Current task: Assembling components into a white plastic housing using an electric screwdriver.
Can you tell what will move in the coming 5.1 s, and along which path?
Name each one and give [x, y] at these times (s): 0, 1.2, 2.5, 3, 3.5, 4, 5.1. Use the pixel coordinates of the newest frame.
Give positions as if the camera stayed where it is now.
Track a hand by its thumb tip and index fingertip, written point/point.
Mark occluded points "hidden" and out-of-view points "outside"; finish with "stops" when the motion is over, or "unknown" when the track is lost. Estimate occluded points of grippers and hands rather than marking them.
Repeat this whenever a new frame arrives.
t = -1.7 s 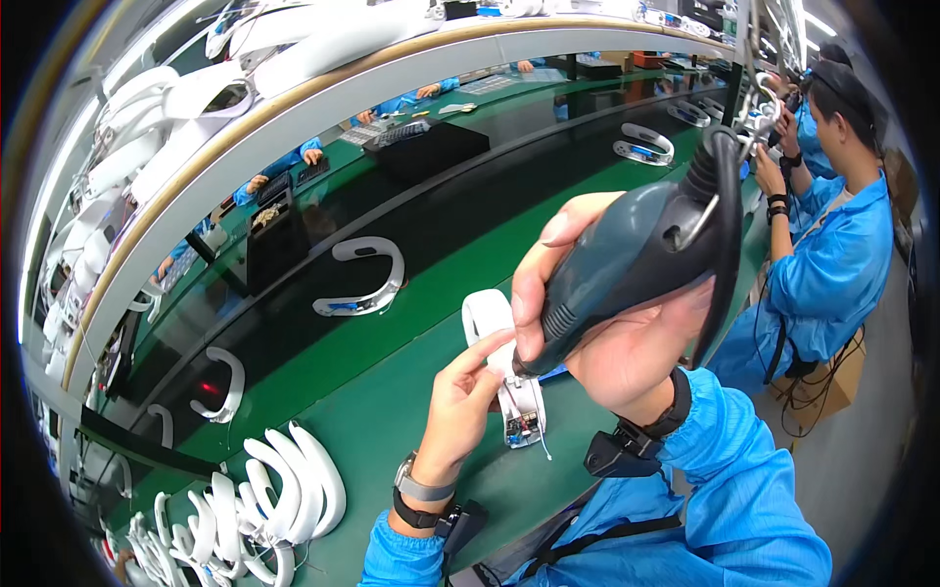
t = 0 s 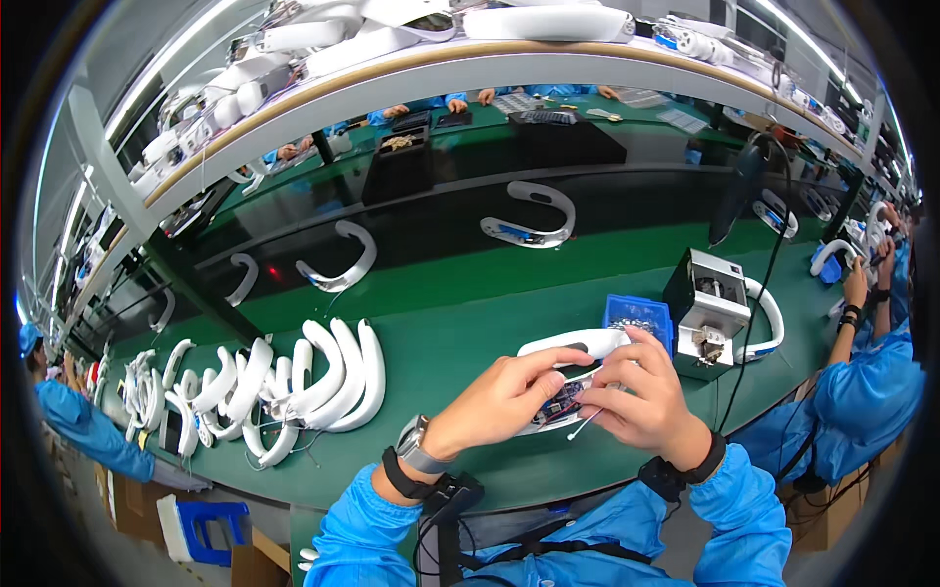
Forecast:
white U-shaped plastic housing: [570, 374] [546, 381] [546, 384] [548, 382] [547, 374] [550, 364] [547, 374]
left hand: [560, 378]/[578, 363] [543, 391]/[539, 407] [540, 406]/[554, 364] [540, 398]/[556, 362] [540, 406]/[540, 410] [550, 422]/[542, 411] [547, 424]/[554, 346]
right hand: [592, 415]/[586, 399] [561, 405]/[559, 392] [576, 413]/[584, 409] [574, 413]/[576, 402] [575, 411]/[575, 400] [565, 417]/[567, 406] [580, 408]/[584, 401]

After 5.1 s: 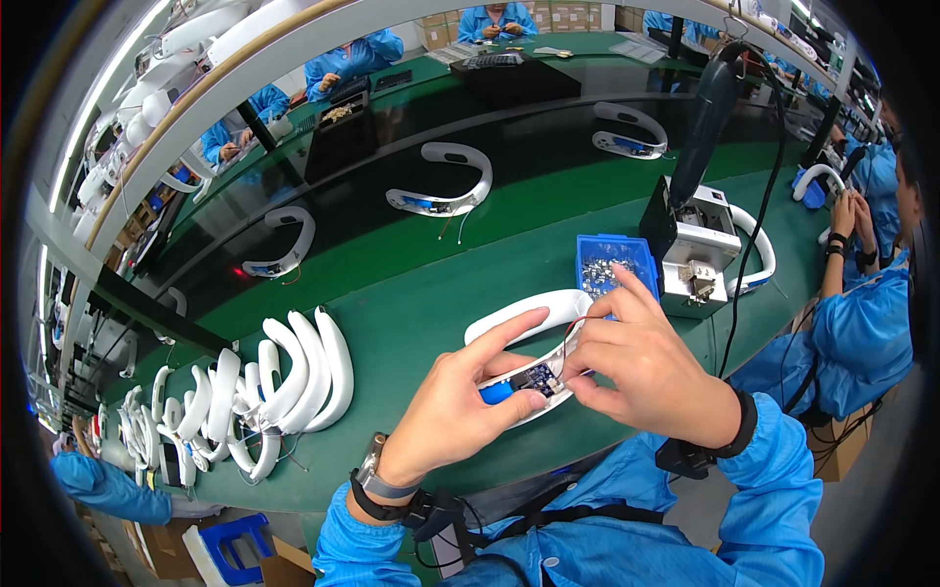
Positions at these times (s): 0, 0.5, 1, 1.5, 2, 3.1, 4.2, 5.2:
dark electric screwdriver: [705, 129] [705, 129] [705, 129] [705, 129] [705, 129] [705, 129] [703, 129] [757, 249]
white U-shaped plastic housing: [535, 349] [524, 337] [384, 184] [590, 149] stops
white U-shaped plastic housing: [449, 183] [449, 183] [449, 183] [506, 139] [543, 111] [549, 305] [624, 264] [657, 216]
left hand: [544, 407]/[538, 313] [537, 392]/[538, 308] [391, 249]/[406, 237] [532, 190]/[523, 180] [520, 140]/[527, 148] [531, 343]/[540, 313] [537, 335]/[536, 293] [565, 308]/[560, 266]
right hand: [580, 381]/[582, 374] [572, 377]/[571, 369] [589, 330]/[582, 324] [592, 312]/[594, 296] [608, 290]/[608, 284] [562, 354]/[570, 340] [730, 121]/[696, 96] [727, 239]/[743, 211]

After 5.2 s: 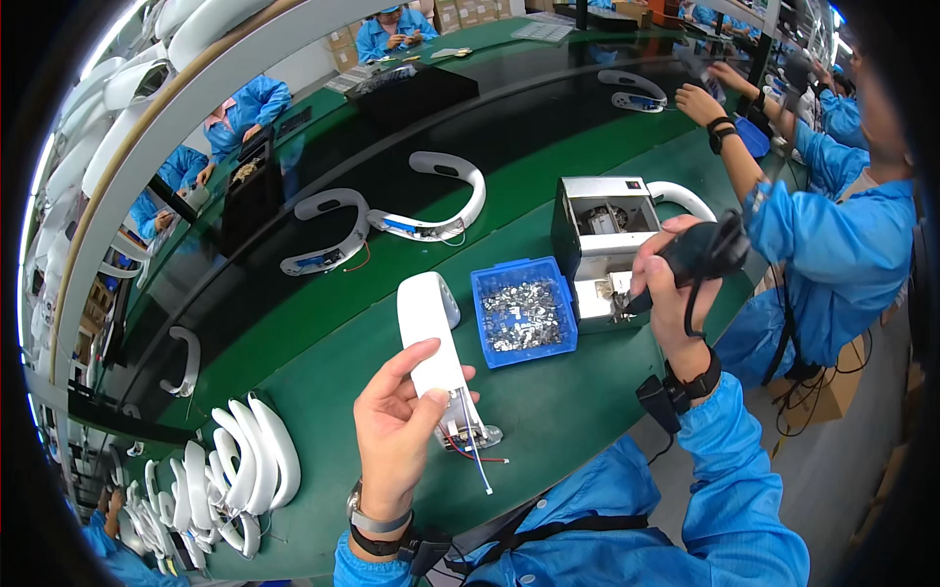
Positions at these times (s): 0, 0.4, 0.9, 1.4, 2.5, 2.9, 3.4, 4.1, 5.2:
dark electric screwdriver: [687, 261] [675, 228] [663, 249] [602, 276] [578, 297] [519, 311] [679, 269] [650, 331] [634, 312]
white U-shaped plastic housing: [438, 360] [450, 359] [447, 355] [434, 359] [417, 369] [410, 364] [422, 370] [389, 383] [381, 381]
left hand: [443, 390]/[433, 339] [459, 381]/[456, 331] [488, 403]/[491, 369] [476, 401]/[474, 383] [433, 401]/[435, 346] [434, 400]/[439, 360] [435, 404]/[442, 356] [398, 423]/[402, 388] [382, 409]/[399, 389]
right hand: [645, 256]/[664, 215] [789, 209]/[618, 169] [842, 271]/[491, 202] outside/[329, 319] [644, 474]/[312, 333] [318, 491]/[323, 355] [748, 325]/[626, 234] [681, 388]/[599, 297] [670, 365]/[591, 284]

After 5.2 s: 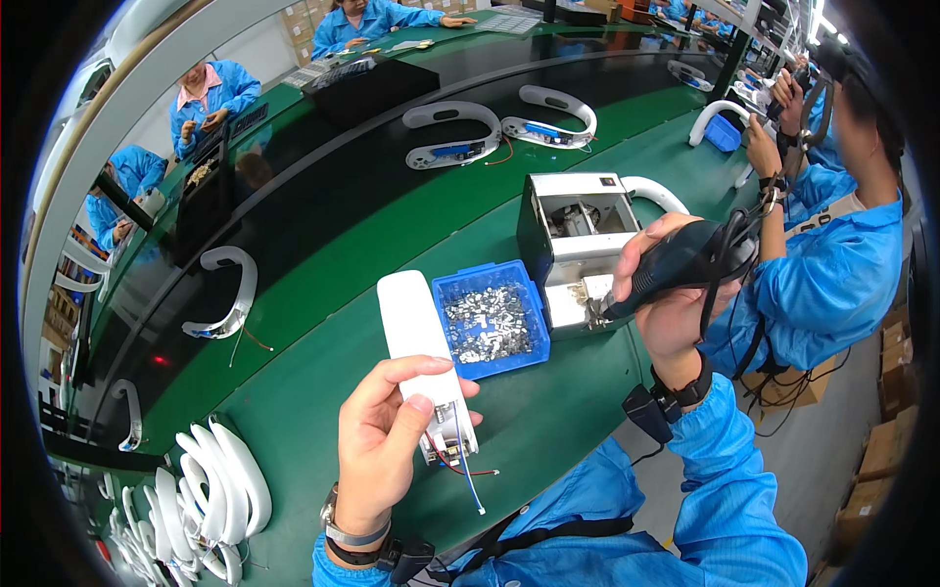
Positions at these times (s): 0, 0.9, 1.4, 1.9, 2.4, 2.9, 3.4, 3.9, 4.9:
dark electric screwdriver: [676, 264] [714, 275] [660, 279] [648, 277] [576, 214] [512, 169] stops
white U-shaped plastic housing: [423, 360] [420, 373] [411, 379] [402, 372] [413, 373] [324, 472] [317, 505] [324, 504] [347, 493]
left hand: [428, 395]/[446, 368] [417, 384]/[447, 349] [414, 393]/[442, 359] [411, 391]/[436, 360] [396, 443]/[411, 384] [320, 462]/[333, 412] [313, 484]/[321, 470] [330, 512]/[347, 508] [346, 508]/[342, 458]
right hand: [751, 288]/[653, 227] [894, 386]/[697, 251] [796, 468]/[453, 378] outside/[287, 417] [697, 462]/[333, 271] [363, 518]/[336, 520] [370, 543]/[349, 542] [363, 524]/[345, 526] [387, 506]/[376, 506]

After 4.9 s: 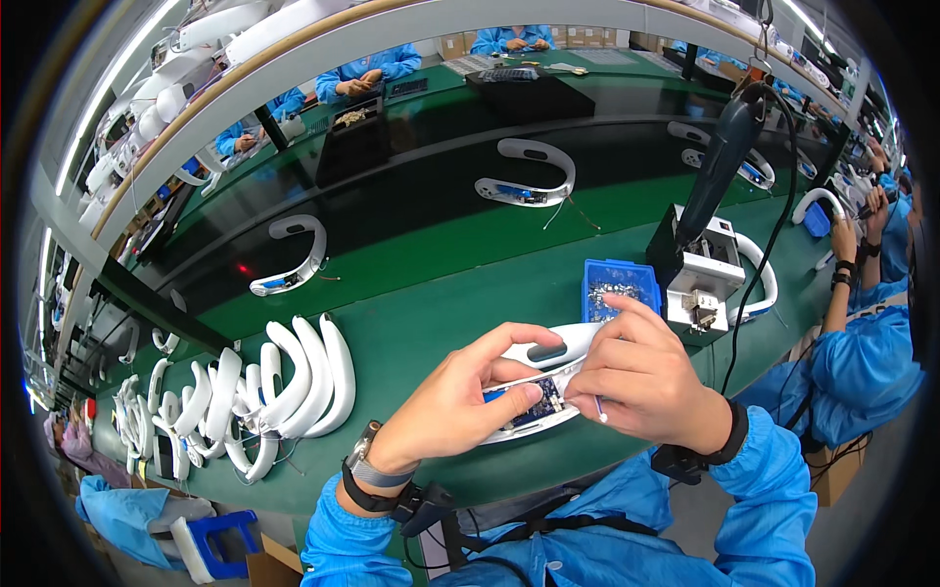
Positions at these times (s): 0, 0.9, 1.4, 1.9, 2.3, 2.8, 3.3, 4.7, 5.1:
white U-shaped plastic housing: [546, 377] [550, 374] [553, 362] [546, 370] [542, 376] [534, 263] [488, 203] [602, 189] [602, 189]
white U-shaped plastic housing: [533, 173] [533, 173] [533, 173] [533, 173] [533, 173] [533, 173] [533, 173] [544, 207] [446, 354]
left hand: [541, 391]/[550, 344] [544, 377]/[556, 367] [549, 395]/[540, 404] [540, 378]/[545, 353] [538, 384]/[548, 343] [541, 246]/[555, 232] [547, 215]/[557, 203] [522, 259]/[545, 226] [442, 408]/[476, 378]
right hand: [578, 398]/[581, 388] [594, 412]/[592, 395] [571, 401]/[578, 393] [587, 394]/[592, 385] [574, 403]/[578, 391] [595, 383]/[589, 358] [622, 417]/[620, 412] [631, 411]/[628, 409] [626, 407]/[623, 408]

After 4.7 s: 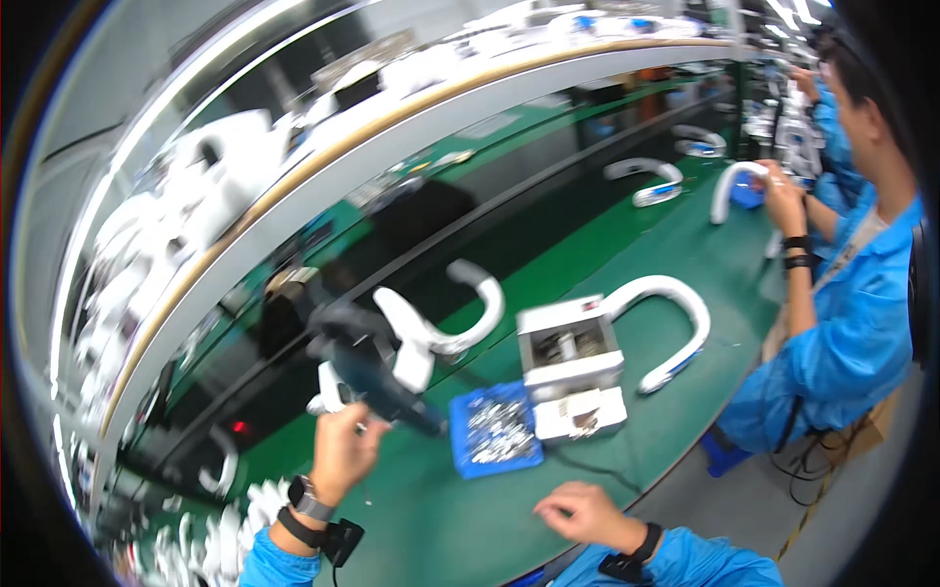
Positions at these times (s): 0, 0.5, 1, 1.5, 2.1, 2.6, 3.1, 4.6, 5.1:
dark electric screwdriver: [374, 374] [374, 374] [374, 374] [374, 374] [374, 374] [374, 374] [374, 374] [381, 363] [580, 402]
white U-shaped plastic housing: [374, 379] [373, 498] [333, 516] stops
white U-shaped plastic housing: [223, 471] [223, 471] [223, 471] [364, 342] [338, 457] [369, 545] [341, 551] [270, 536] [319, 503]
left hand: [379, 424]/[384, 392] [383, 540]/[396, 515] [356, 472]/[357, 449] [404, 317]/[395, 305] [322, 431]/[313, 387] [362, 514]/[368, 477] [395, 505]/[408, 498] [421, 527]/[421, 484] [425, 511]/[422, 465]
right hand: [544, 512]/[541, 511] [542, 508]/[540, 510] [545, 511]/[544, 512] [538, 519]/[538, 516] [482, 449]/[478, 443] [477, 441]/[475, 434] [445, 507]/[443, 503] [413, 339]/[413, 284] [566, 391]/[590, 345]

